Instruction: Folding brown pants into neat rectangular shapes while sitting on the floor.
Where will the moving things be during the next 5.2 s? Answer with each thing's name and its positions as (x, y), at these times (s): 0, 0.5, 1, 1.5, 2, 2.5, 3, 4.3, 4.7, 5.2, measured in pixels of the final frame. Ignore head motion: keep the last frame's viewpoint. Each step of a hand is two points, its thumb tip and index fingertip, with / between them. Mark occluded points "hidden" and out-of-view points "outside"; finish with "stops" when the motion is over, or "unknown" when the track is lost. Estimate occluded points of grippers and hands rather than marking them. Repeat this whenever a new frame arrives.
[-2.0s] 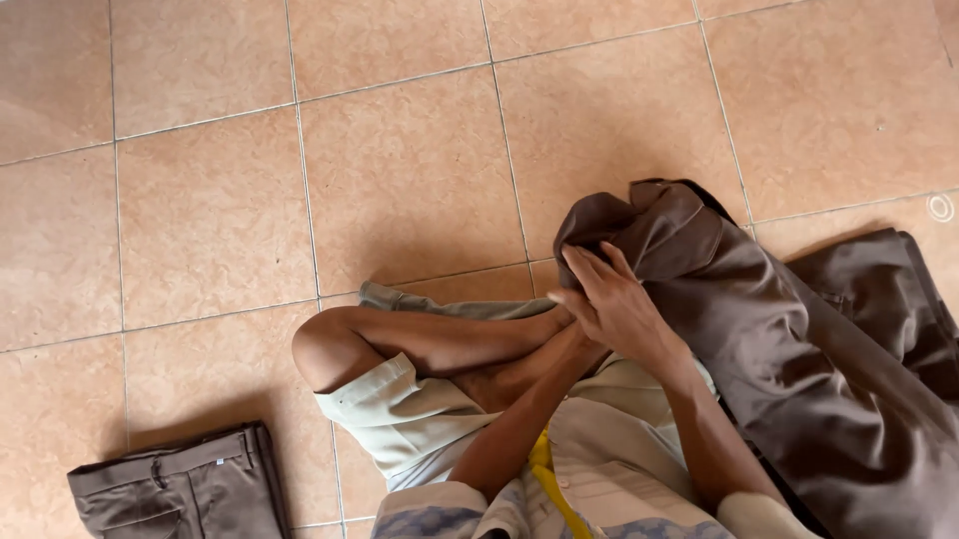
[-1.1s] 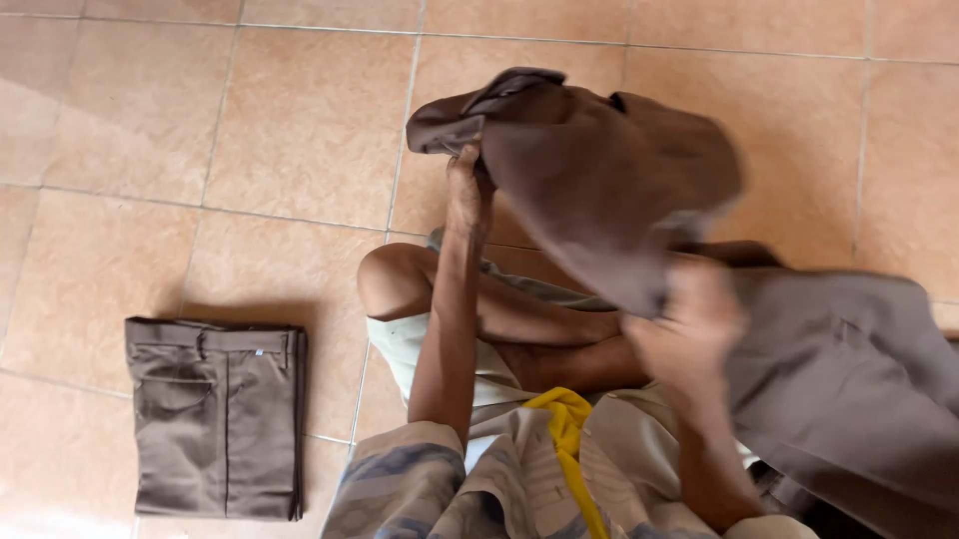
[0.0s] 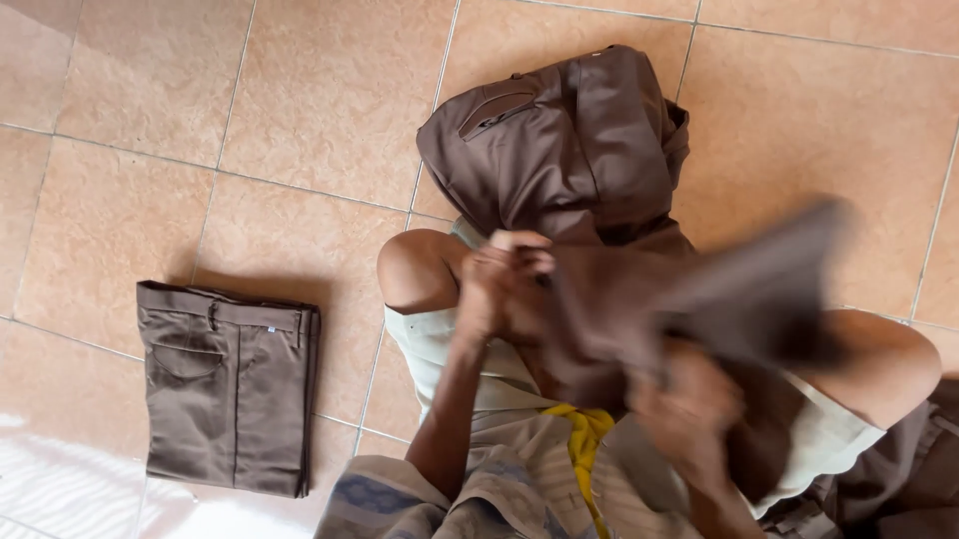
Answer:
brown pants: (599, 240) (570, 211) (684, 192) (647, 173) (607, 180) (596, 183) (602, 183) (591, 187) (622, 182) (613, 184)
left hand: (509, 243)/(541, 244) (606, 318)/(583, 236) (590, 177)/(594, 173) (589, 254)/(614, 210) (582, 266)/(588, 240) (572, 289)/(593, 244) (683, 335)/(707, 244) (563, 133)/(561, 120) (746, 265)/(766, 249) (728, 295)/(750, 257)
right hand: (646, 364)/(674, 372) (632, 177)/(690, 148) (695, 277)/(734, 247) (736, 274)/(786, 269) (812, 235)/(787, 248) (673, 316)/(691, 305) (705, 329)/(701, 308) (730, 303)/(745, 319) (730, 331)/(748, 293) (727, 285)/(743, 274)

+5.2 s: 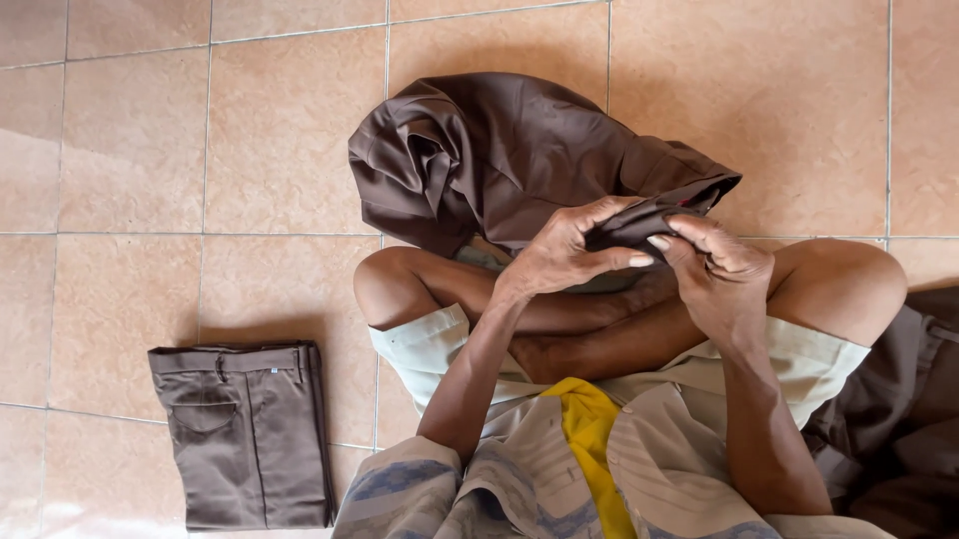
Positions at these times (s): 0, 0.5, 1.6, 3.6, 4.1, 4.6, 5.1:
brown pants: (524, 165) (538, 161) (653, 87) (535, 36) (569, 129) (534, 133) (540, 137)
left hand: (648, 244)/(659, 204) (726, 166)/(720, 146) (354, 84)/(349, 76) (371, 29)/(369, 25) (497, 228)/(487, 209) (479, 207)/(461, 179) (522, 217)/(516, 213)
right hand: (656, 235)/(666, 221) (549, 206)/(550, 230) (904, 81)/(892, 60) outside (713, 212)/(716, 179) (710, 182)/(702, 171) (770, 158)/(770, 160)

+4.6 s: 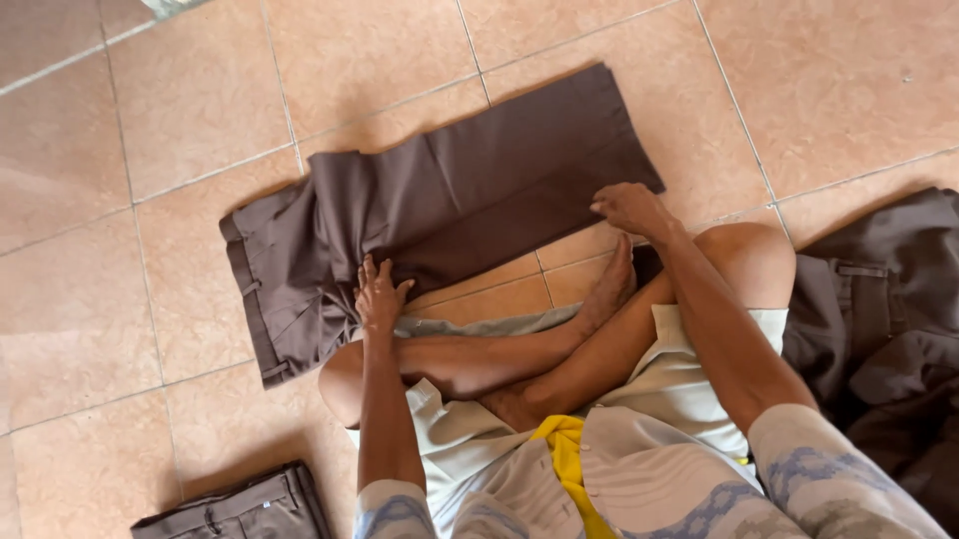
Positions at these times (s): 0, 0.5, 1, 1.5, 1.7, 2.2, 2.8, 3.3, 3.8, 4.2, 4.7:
brown pants: (442, 202) (449, 203) (452, 199) (450, 205) (449, 203) (444, 208) (450, 209) (435, 203) (354, 234) (360, 230) (412, 208)
left hand: (416, 280)/(392, 260) (456, 278)/(451, 275) (444, 285)/(451, 283) (438, 284)/(448, 283) (437, 286)/(449, 282) (451, 292)/(458, 272) (512, 282)/(511, 254) (521, 285)/(527, 250) (526, 269)/(526, 287) (495, 285)/(501, 288) (417, 269)/(393, 259)
right hand: (606, 198)/(598, 190) (652, 161)/(653, 163) (648, 178)/(654, 176) (638, 171)/(653, 176) (650, 179)/(654, 183) (656, 178)/(652, 176) (698, 151)/(695, 146) (613, 76)/(608, 65) (427, 198)/(427, 191) (523, 197)/(534, 193) (598, 170)/(608, 171)

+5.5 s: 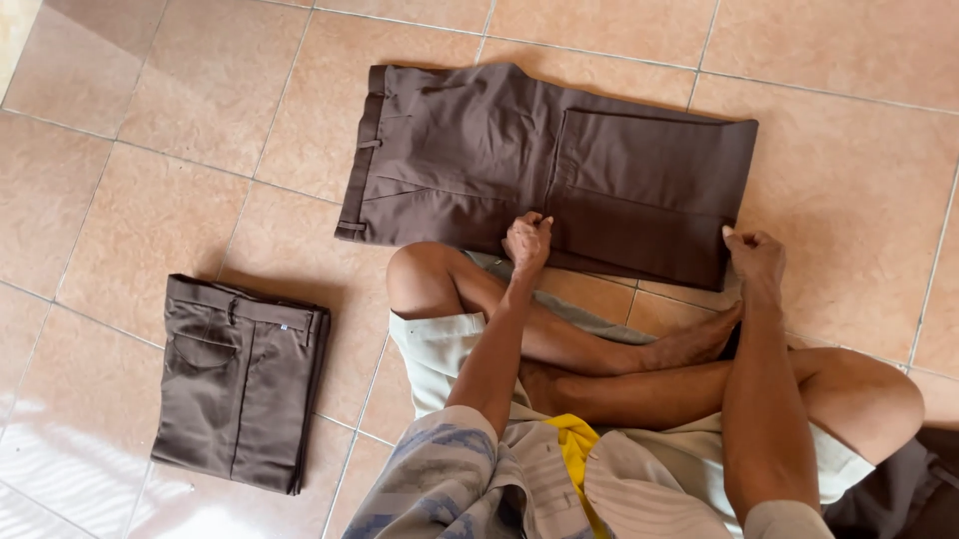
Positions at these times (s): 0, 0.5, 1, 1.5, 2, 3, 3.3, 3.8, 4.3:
brown pants: (542, 172) (573, 177) (599, 175) (613, 178) (613, 182) (642, 173) (643, 178) (672, 166) (682, 173)
left hand: (551, 219)/(547, 224) (583, 224)/(580, 230) (609, 230)/(606, 228) (601, 247)/(603, 218) (623, 258)/(634, 237) (572, 224)/(557, 187) (568, 222)/(556, 186) (595, 220)/(583, 187) (529, 190)/(523, 170)
right hand: (727, 227)/(734, 243) (754, 244)/(771, 250) (792, 254)/(828, 267) (690, 225)/(705, 215) (822, 247)/(813, 252) (634, 227)/(678, 189) (647, 221)/(689, 191) (688, 216)/(732, 191) (700, 219)/(747, 193)

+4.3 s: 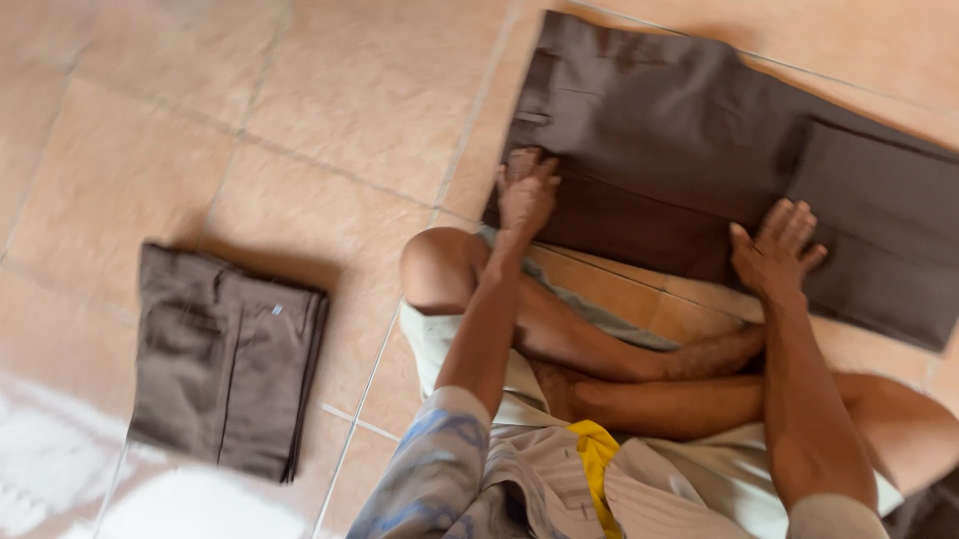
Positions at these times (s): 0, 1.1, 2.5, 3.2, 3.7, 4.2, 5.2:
brown pants: (727, 177) (800, 205) (689, 187) (689, 184) (688, 172) (732, 168) (676, 184)
left hand: (555, 178)/(549, 155) (686, 101)/(664, 79) (572, 224)/(554, 218) (569, 213)/(555, 218) (578, 236)/(565, 234) (577, 188)/(557, 176) (534, 178)/(523, 171)
right hand: (739, 228)/(791, 204) (734, 223)/(733, 211) (726, 243)/(729, 254) (777, 232)/(792, 238) (798, 203)/(817, 196) (756, 279)/(774, 287) (746, 285)/(755, 295)

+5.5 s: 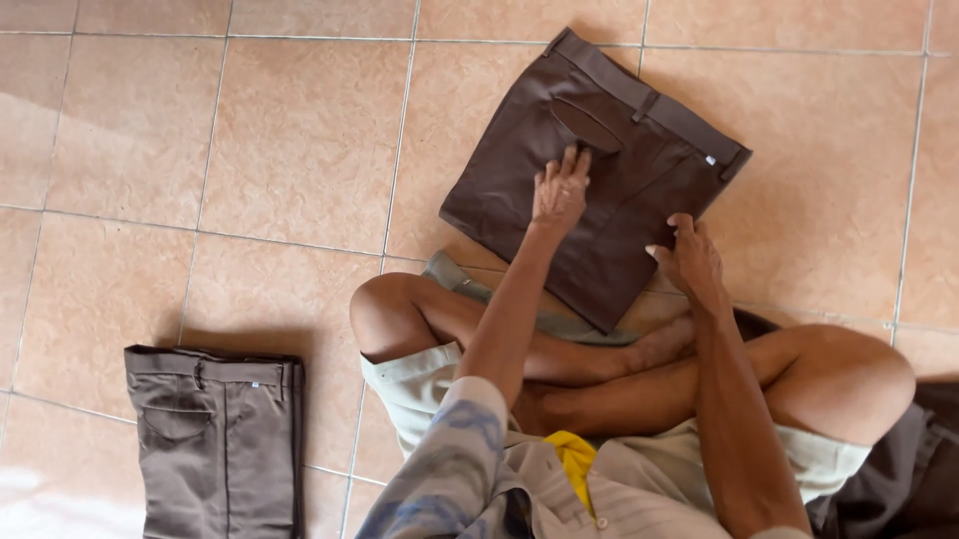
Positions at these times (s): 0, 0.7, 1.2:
left hand: (582, 178)/(584, 155) (581, 180)/(576, 156) (569, 205)/(560, 170)
right hand: (655, 251)/(673, 223) (613, 184)/(612, 157) (677, 188)/(714, 153)

